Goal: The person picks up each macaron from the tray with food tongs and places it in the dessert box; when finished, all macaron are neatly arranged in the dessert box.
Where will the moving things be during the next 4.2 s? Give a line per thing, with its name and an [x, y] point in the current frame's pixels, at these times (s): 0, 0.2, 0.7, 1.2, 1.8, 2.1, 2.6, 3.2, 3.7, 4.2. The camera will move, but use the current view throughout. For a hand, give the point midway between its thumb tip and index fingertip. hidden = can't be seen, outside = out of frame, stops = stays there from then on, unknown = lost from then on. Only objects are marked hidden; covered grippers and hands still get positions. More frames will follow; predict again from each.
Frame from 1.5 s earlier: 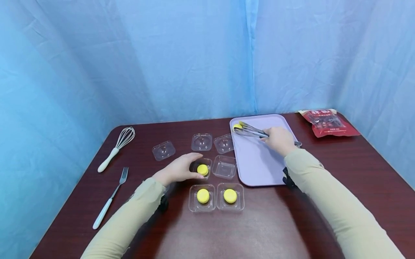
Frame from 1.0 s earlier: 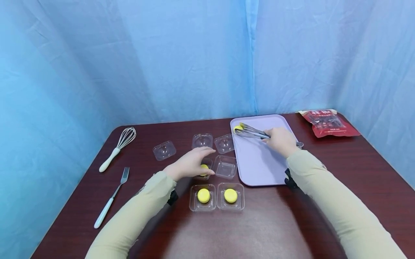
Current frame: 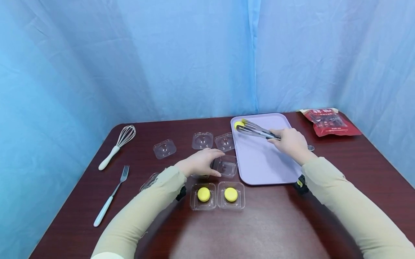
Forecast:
metal food tongs: [270, 135] [271, 136] [273, 146] [277, 156] [274, 164] [273, 165] [272, 165] [273, 166] [281, 161] [304, 154]
yellow macaron: [239, 126] [238, 126] [236, 135] [236, 146] [232, 156] [231, 159] [229, 167] stops
right hand: [271, 135] [271, 136] [273, 146] [277, 155] [274, 165] [272, 166] [271, 166] [273, 166] [284, 162] [311, 159]

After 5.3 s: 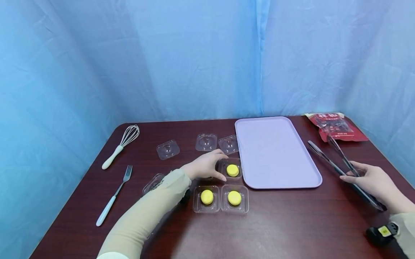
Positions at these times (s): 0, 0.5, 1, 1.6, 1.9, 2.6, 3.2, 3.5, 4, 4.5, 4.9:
clear plastic lid: [154, 183] [154, 183] [154, 183] [154, 183] hidden hidden [167, 189] [163, 186] [159, 186] [158, 182] [161, 177]

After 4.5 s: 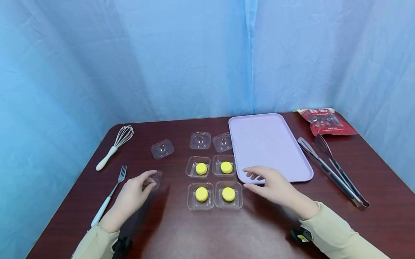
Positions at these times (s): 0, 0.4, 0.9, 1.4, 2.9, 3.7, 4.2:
clear plastic lid: [153, 181] [155, 177] [175, 172] [193, 172] [220, 173] [226, 175] [228, 180]
left hand: [161, 178] [161, 172] [177, 164] [191, 163] [216, 160] [225, 173] [226, 178]
right hand: [247, 178] [239, 176] [233, 173] [225, 171] [226, 175] [234, 175] [236, 177]

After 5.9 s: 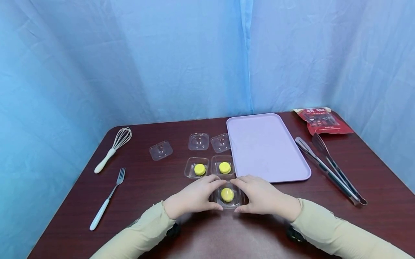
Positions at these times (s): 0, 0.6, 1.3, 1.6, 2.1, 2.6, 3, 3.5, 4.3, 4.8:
left hand: [228, 194] [227, 193] [224, 195] [224, 194] [224, 194] [217, 181] [203, 169] [187, 158] [176, 150] [173, 151]

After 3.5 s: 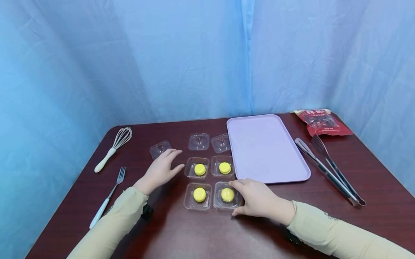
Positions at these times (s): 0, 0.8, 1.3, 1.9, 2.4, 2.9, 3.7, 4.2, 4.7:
clear plastic lid: [161, 150] [162, 149] [161, 149] [160, 150] [160, 154] [163, 155] [181, 159] [195, 162] [203, 165]
left hand: [187, 158] [176, 150] [174, 151] [171, 150] [170, 152] [170, 149] [181, 150] [188, 152] [199, 155]

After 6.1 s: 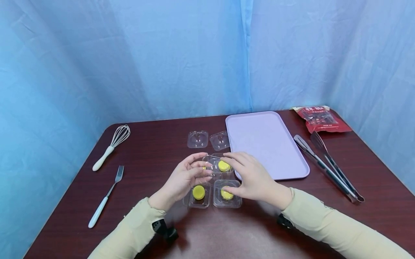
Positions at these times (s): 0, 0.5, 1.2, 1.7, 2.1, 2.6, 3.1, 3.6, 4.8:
clear plastic lid: [217, 168] [216, 168] [206, 176] [201, 185] [199, 192] stops
left hand: [209, 161] [209, 160] [206, 174] [200, 181] [199, 187] [199, 192] stops
right hand: [225, 172] [224, 173] [216, 176] [210, 183] [208, 189] stops

